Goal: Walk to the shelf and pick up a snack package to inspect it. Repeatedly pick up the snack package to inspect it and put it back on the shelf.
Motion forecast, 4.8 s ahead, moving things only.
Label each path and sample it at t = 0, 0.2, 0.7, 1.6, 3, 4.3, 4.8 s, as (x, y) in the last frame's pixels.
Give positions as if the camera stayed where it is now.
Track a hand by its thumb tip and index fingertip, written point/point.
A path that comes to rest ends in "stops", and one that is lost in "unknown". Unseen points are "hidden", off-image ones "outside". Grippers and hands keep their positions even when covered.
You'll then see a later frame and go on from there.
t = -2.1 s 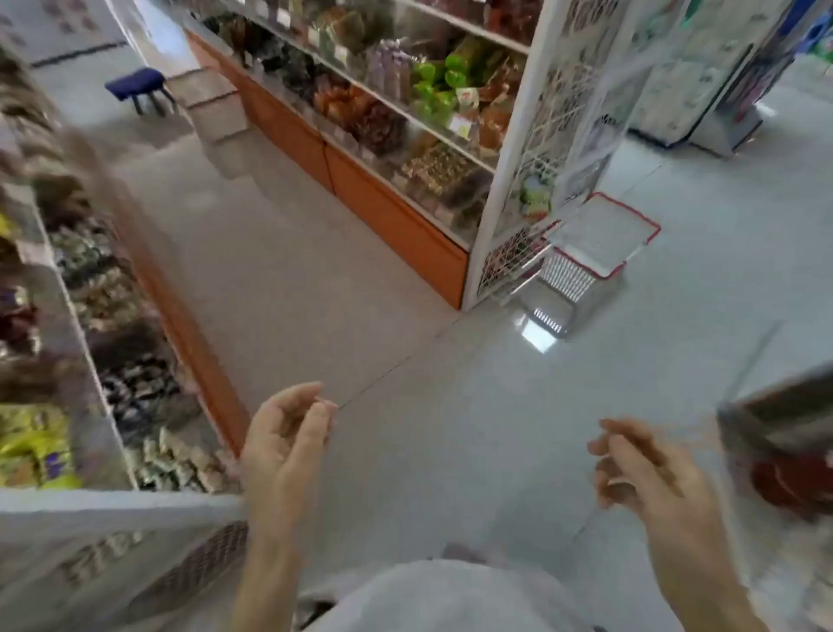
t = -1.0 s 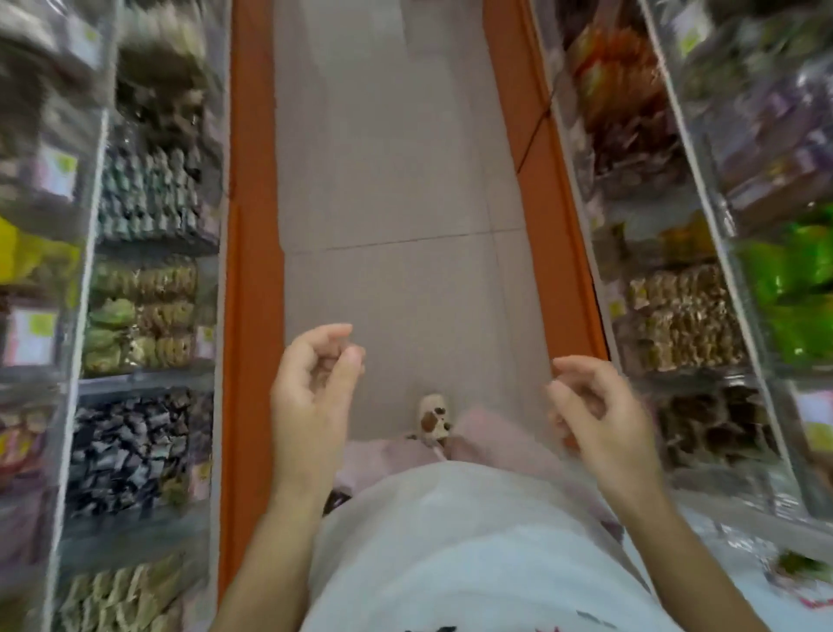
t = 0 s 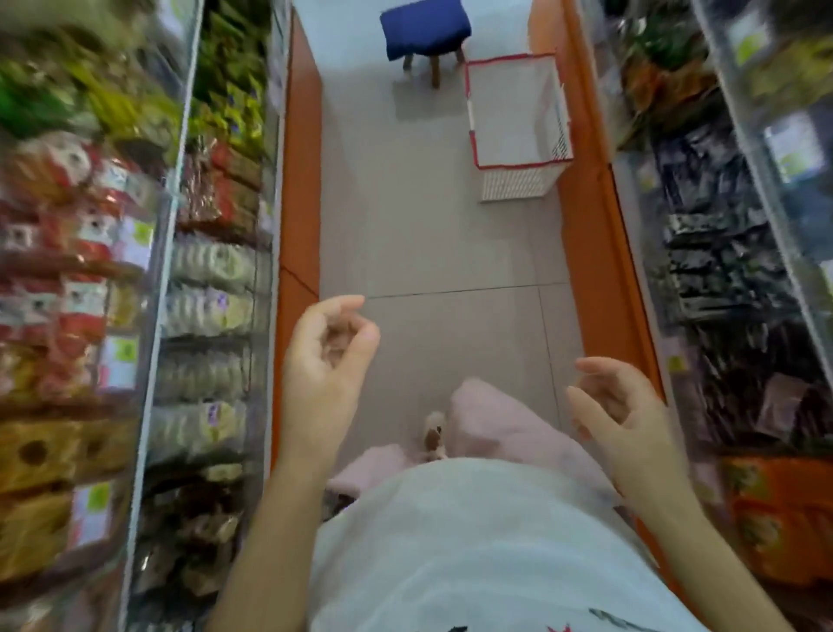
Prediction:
left hand: (368, 329)/(363, 300) (360, 117)/(358, 95) outside outside outside outside outside
right hand: (565, 390)/(571, 361) (531, 228)/(538, 203) outside outside outside outside outside

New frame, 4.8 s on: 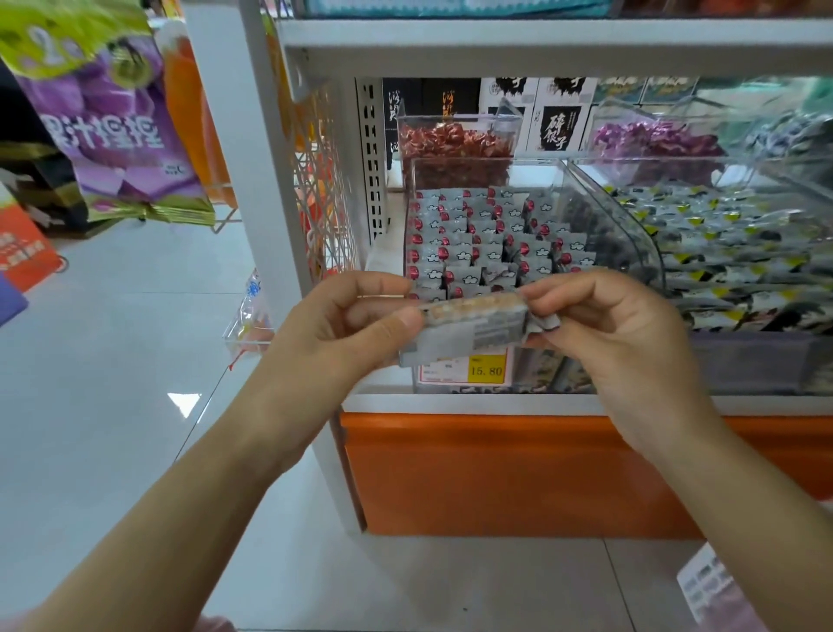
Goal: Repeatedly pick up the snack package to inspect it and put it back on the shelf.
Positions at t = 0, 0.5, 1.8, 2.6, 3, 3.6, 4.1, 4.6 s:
silver and yellow cartoon snack packet: (469, 326) (464, 325) (464, 323) (471, 262) (441, 293) (438, 318) stops
silver and yellow cartoon snack packet: hidden hidden hidden hidden hidden (433, 296) (518, 243) (521, 271)
left hand: (417, 320)/(419, 290) (443, 326)/(446, 290) (415, 303)/(435, 283) (400, 274)/(410, 234) (400, 270)/(412, 233) (417, 294)/(428, 296) (425, 288)/(433, 272) (458, 273)/(469, 276)
right hand: (527, 324)/(533, 317) (505, 299)/(499, 294) (512, 299)/(497, 324) (483, 228)/(493, 210) (416, 296)/(433, 273) (414, 286)/(420, 279) (585, 189)/(579, 194) (587, 252)/(574, 265)

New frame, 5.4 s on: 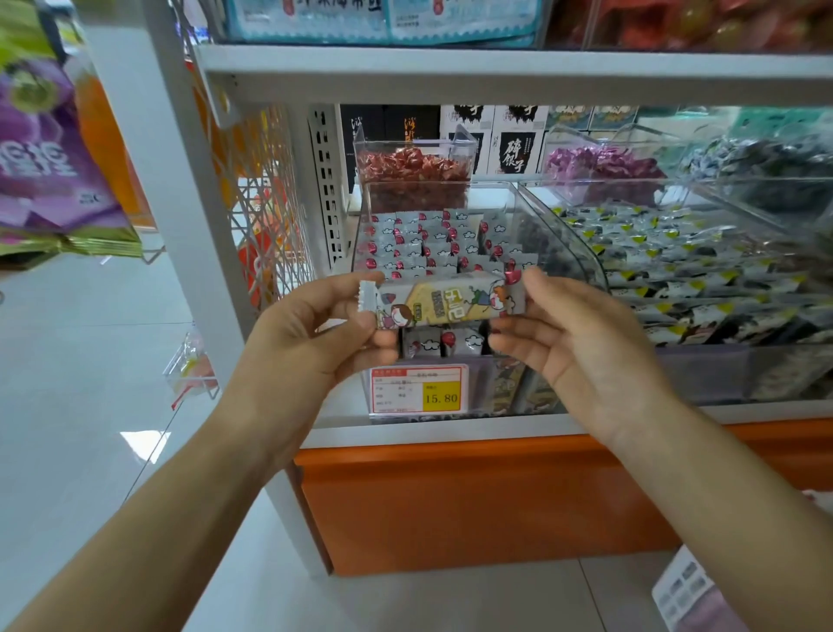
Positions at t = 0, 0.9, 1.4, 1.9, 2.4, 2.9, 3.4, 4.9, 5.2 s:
silver and yellow cartoon snack packet: (442, 301) (458, 327) (434, 344) (457, 332) (488, 267) (423, 281) (381, 323) hidden hidden
left hand: (373, 318)/(391, 279) (425, 350)/(438, 274) (393, 315)/(407, 341) (439, 338)/(441, 294) (386, 323)/(380, 300) (378, 344)/(373, 344) (350, 323)/(357, 299) (378, 283)/(392, 305) (349, 281)/(379, 304)
right hand: (521, 283)/(512, 287) (497, 291)/(496, 300) (468, 311)/(469, 322) (492, 289)/(489, 312) (526, 249)/(515, 258) (438, 251)/(435, 245) (365, 315)/(377, 312) (521, 317)/(511, 291) (514, 322)/(505, 297)

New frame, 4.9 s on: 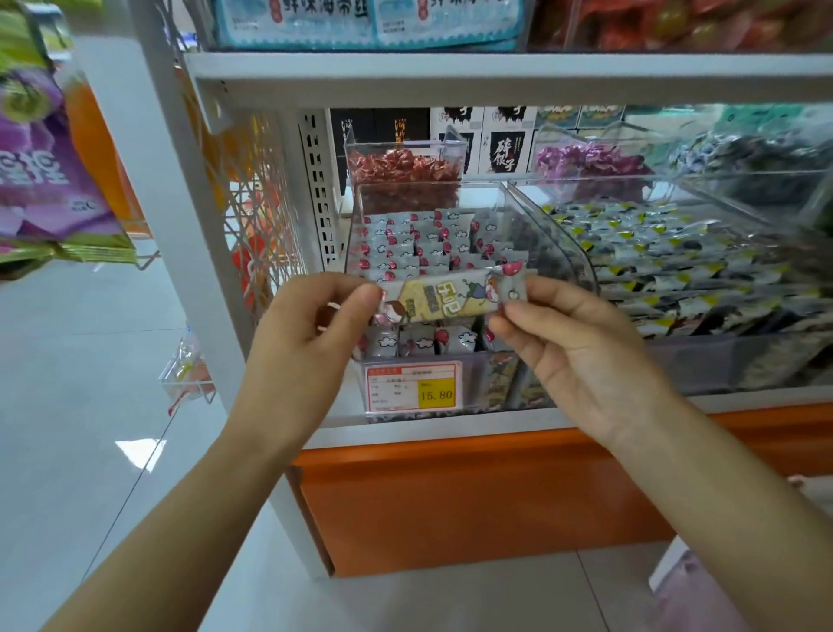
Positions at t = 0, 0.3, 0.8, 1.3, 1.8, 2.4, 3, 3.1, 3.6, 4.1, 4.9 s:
silver and yellow cartoon snack packet: (442, 296) (434, 291) (456, 291) (440, 281) (444, 285) (453, 287) (438, 307) (439, 310) (450, 330) (436, 329) (405, 257)
left hand: (371, 283)/(385, 304) (342, 281)/(373, 304) (380, 313)/(396, 295) (352, 289)/(370, 309) (368, 295)/(373, 292) (379, 290)/(380, 258) (400, 307)/(400, 250) (407, 312)/(405, 255) (423, 308)/(419, 317) (393, 285)/(407, 305) (397, 335)/(375, 289)
right hand: (511, 312)/(501, 288) (505, 318)/(496, 294) (521, 300)/(520, 285) (511, 294)/(507, 281) (519, 288)/(508, 288) (524, 289)/(520, 281) (481, 304)/(476, 268) (483, 300)/(476, 272) (480, 297)/(471, 298) (481, 303)/(460, 312) (416, 236)/(440, 214)

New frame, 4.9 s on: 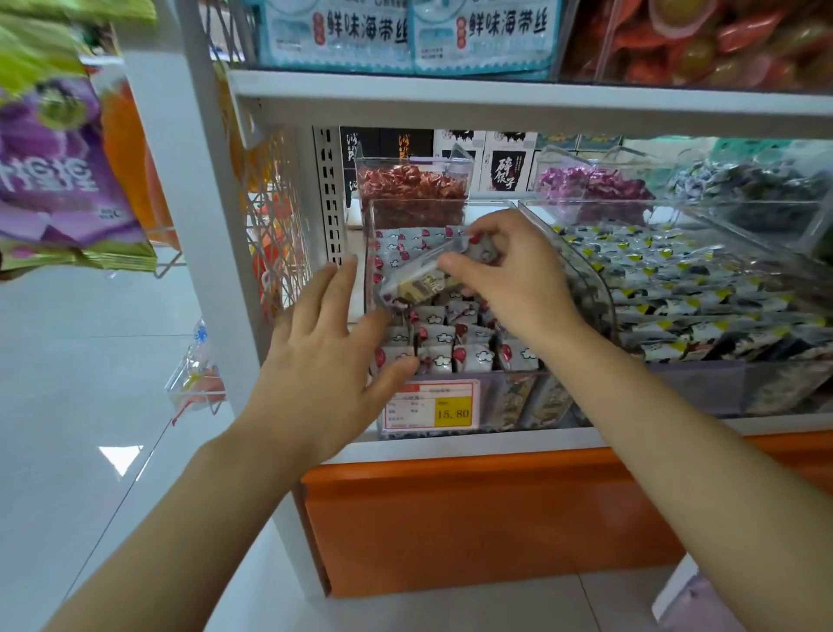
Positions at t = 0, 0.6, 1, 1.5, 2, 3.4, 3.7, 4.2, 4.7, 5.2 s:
silver and yellow cartoon snack packet: (429, 275) (385, 314) (385, 314) hidden hidden hidden hidden hidden hidden hidden
silver and yellow cartoon snack packet: hidden hidden (387, 289) (465, 292) (443, 297) (475, 325) (469, 348) (465, 343) (468, 340) (473, 255)
left hand: (421, 352)/(393, 305) (404, 349)/(357, 254) (402, 344)/(355, 248) (412, 302)/(404, 261) (361, 286)/(391, 294) (446, 340)/(440, 282) (445, 330)/(426, 334) (444, 329)/(432, 322) (449, 335)/(453, 292) (401, 300)/(365, 236)
right hand: (437, 254)/(460, 232) (399, 260)/(379, 259) (370, 272)/(372, 271) (529, 257)/(521, 261) (509, 319)/(506, 296) (509, 292)/(502, 296) (498, 301)/(489, 314) (493, 305)/(485, 317) (505, 306)/(505, 323) (500, 254)/(509, 229)

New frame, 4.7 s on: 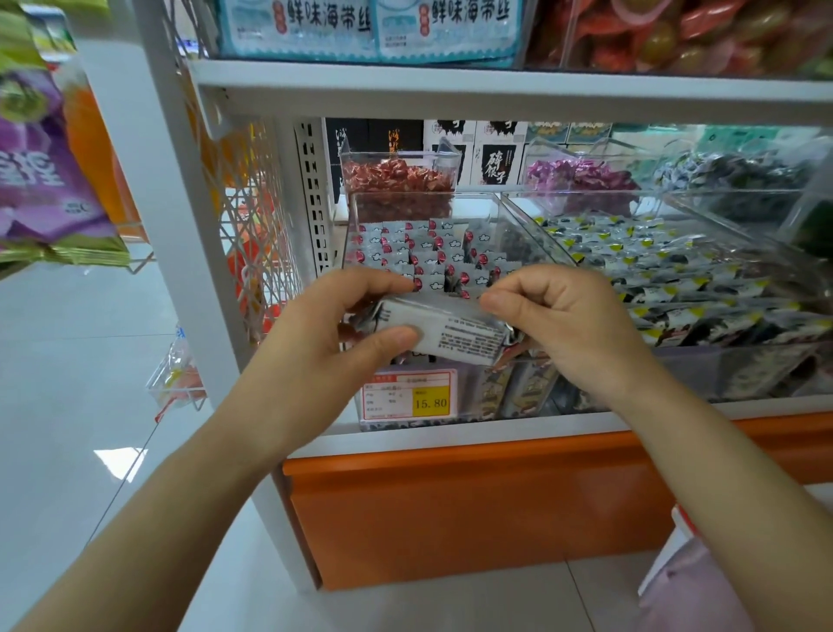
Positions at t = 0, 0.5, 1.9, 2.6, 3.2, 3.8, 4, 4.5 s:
silver and yellow cartoon snack packet: (440, 328) (449, 245) hidden hidden hidden hidden hidden hidden
silver and yellow cartoon snack packet: hidden hidden (387, 226) (425, 290) (439, 289) (437, 304) (436, 302) (436, 324)
left hand: (418, 324)/(423, 281) (374, 290)/(341, 228) (374, 303)/(340, 233) (341, 276)/(372, 293) (376, 309)/(381, 290) (398, 314)/(395, 267) (399, 318)/(400, 267) (404, 306)/(391, 299)
right hand: (478, 295)/(476, 311) (474, 243)/(484, 219) (417, 187)/(421, 191) (494, 301)/(480, 290) (509, 290)/(508, 279) (485, 291)/(472, 271) (485, 288)/(471, 273) (472, 291)/(461, 297)

